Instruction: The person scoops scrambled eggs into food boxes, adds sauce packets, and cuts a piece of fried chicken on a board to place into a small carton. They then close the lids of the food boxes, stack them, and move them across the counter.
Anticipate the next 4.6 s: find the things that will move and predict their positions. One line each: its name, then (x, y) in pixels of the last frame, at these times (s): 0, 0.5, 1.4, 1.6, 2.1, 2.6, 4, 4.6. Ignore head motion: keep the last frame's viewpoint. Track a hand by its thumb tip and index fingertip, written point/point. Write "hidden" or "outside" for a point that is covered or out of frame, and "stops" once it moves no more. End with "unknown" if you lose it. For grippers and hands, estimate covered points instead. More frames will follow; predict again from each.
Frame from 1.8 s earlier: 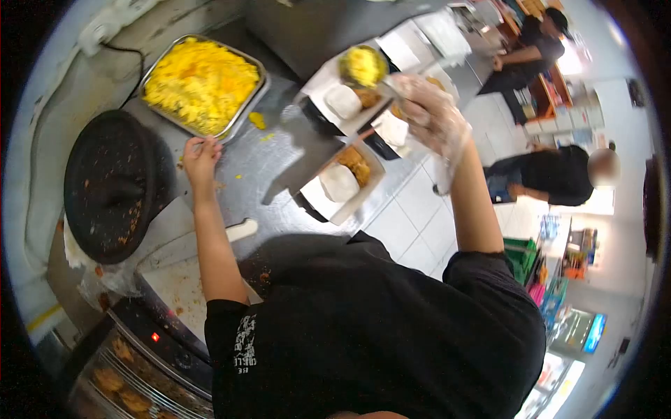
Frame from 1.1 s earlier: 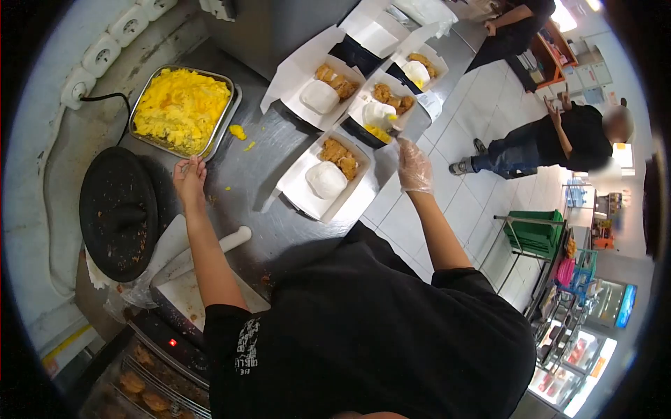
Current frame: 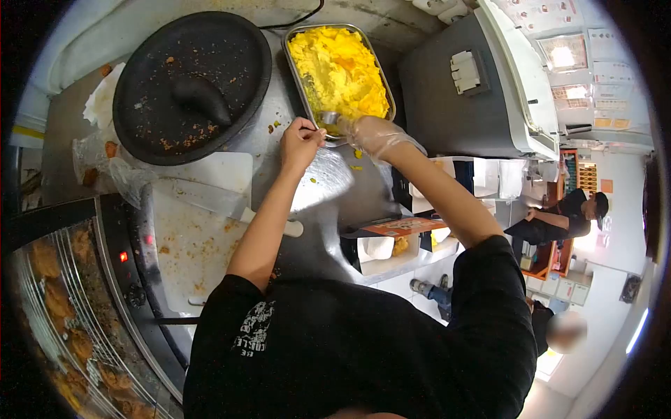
metal scoop: (331, 118) (339, 113) (494, 213) (474, 195) (433, 194) (452, 121) (327, 93) (334, 119)
paper food box: (437, 238) (437, 238) (437, 238) (444, 226) (458, 226) (439, 231) stops
left hand: (322, 130)/(315, 129) (322, 131)/(314, 130) (452, 237)/(458, 208) (431, 276)/(446, 248) (420, 279)/(426, 254) (455, 216)/(456, 208) (329, 133)/(315, 125) (329, 134)/(315, 126)
right hand: (354, 137)/(347, 128) (364, 122)/(355, 121) (503, 246)/(499, 240) (485, 229)/(480, 221) (442, 221)/(442, 210) (482, 158)/(471, 154) (349, 117)/(348, 110) (354, 133)/(350, 131)

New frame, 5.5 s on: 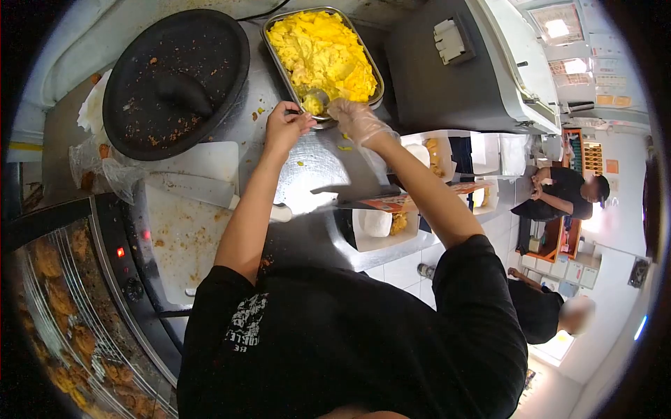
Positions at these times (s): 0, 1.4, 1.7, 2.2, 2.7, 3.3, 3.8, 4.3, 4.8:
metal scoop: (317, 102) (361, 226) (371, 223) (333, 79) (323, 94) stops
left hand: (307, 114)/(299, 109) (349, 245)/(355, 231) (347, 236)/(344, 225) (329, 229)/(323, 222) (359, 267)/(330, 258) (430, 247)/(410, 251) (500, 264)/(508, 279) (485, 277)/(485, 273) (554, 199)/(559, 188)
right hand: (330, 111)/(328, 114) (378, 265)/(383, 253) (386, 264)/(389, 253) (385, 145)/(381, 127) (370, 250)/(388, 205) (445, 272)/(475, 234) (548, 253)/(555, 207) (549, 222)/(553, 192) (536, 235)/(540, 233)

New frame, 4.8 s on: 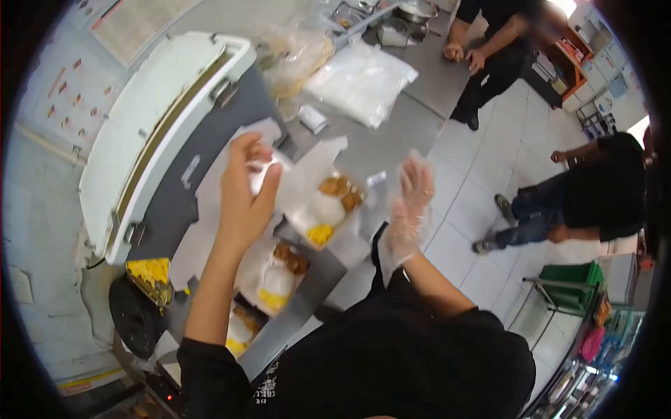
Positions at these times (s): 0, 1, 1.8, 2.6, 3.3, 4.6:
green sauce packet: hidden hidden (301, 264) (209, 339) (215, 269) (215, 269)
green sauce packet: hidden hidden (352, 216) (269, 274) stops
left hand: (275, 165)/(262, 137) (275, 27)/(266, 32) (306, 274)/(303, 258) (196, 344)/(196, 344) (198, 267)/(187, 261) (267, 228)/(233, 206)
right hand: (396, 203)/(426, 171) (457, 73)/(463, 69) (340, 232)/(336, 217) (271, 283)/(261, 279) (298, 32)/(294, 32) (316, 140)/(308, 134)

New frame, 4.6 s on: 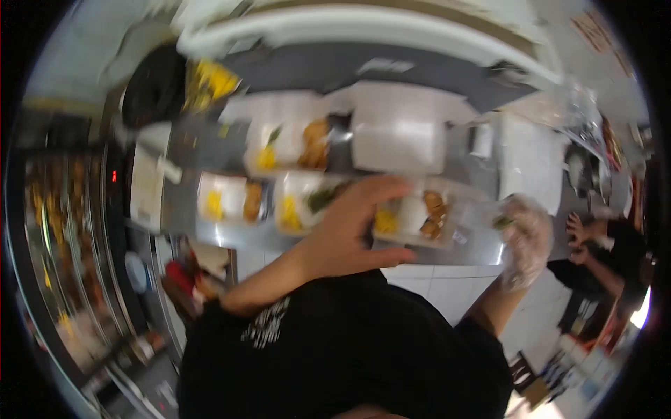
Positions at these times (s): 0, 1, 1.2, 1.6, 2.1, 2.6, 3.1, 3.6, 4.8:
green sauce packet: (499, 222) (239, 186) (239, 189) (237, 195) stops
left hand: (406, 249)/(406, 190) (238, 199)/(237, 182) (235, 197)/(233, 185) (311, 285)/(306, 286) (318, 402)/(323, 396) outside outside outside outside
right hand: (505, 232)/(504, 212) (422, 314)/(438, 304) (447, 310)/(462, 300) (469, 341)/(481, 334) outside outside outside outside outside

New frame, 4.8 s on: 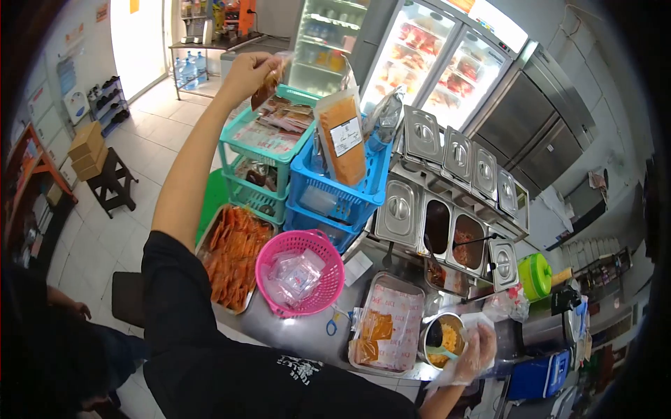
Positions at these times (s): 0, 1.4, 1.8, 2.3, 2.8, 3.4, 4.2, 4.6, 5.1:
brown sauce packet: (266, 90) (303, 103) (289, 246) (290, 418) outside hidden hidden hidden hidden
left hand: (278, 61)/(276, 64) (296, 95)/(293, 95) (223, 244)/(237, 240) outside unknown
right hand: (474, 334)/(480, 325) (447, 354)/(457, 347) (373, 335)/(383, 317) outside unknown

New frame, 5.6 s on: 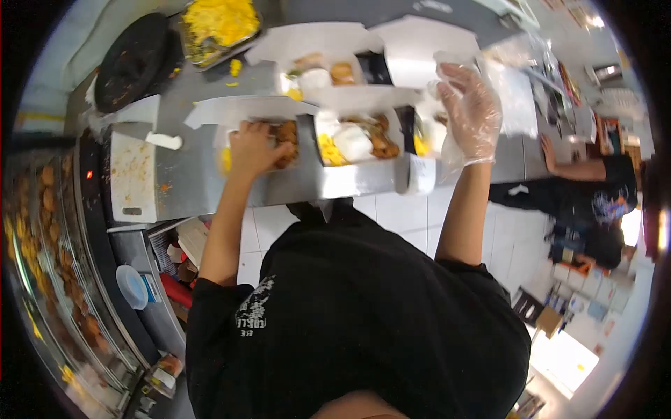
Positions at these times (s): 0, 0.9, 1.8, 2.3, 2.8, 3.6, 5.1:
brown sauce packet: (268, 131) (321, 140) hidden hidden hidden hidden hidden
sliding glass warmer door: hidden hidden (50, 246) (61, 259) (80, 314) (73, 301) (56, 221)
white-handled knife: (149, 137) (149, 137) (149, 137) (149, 137) (149, 137) (149, 137) (146, 161)
left hand: (287, 147)/(267, 126) (210, 238)/(197, 231) (49, 265)/(31, 264) (63, 300)/(49, 302) (95, 354)/(86, 362) (89, 346)/(80, 356) (115, 136)/(110, 124)
right hand: (441, 87)/(445, 69) (465, 101)/(462, 92) (97, 261)/(94, 257) (44, 195)/(43, 195) unknown

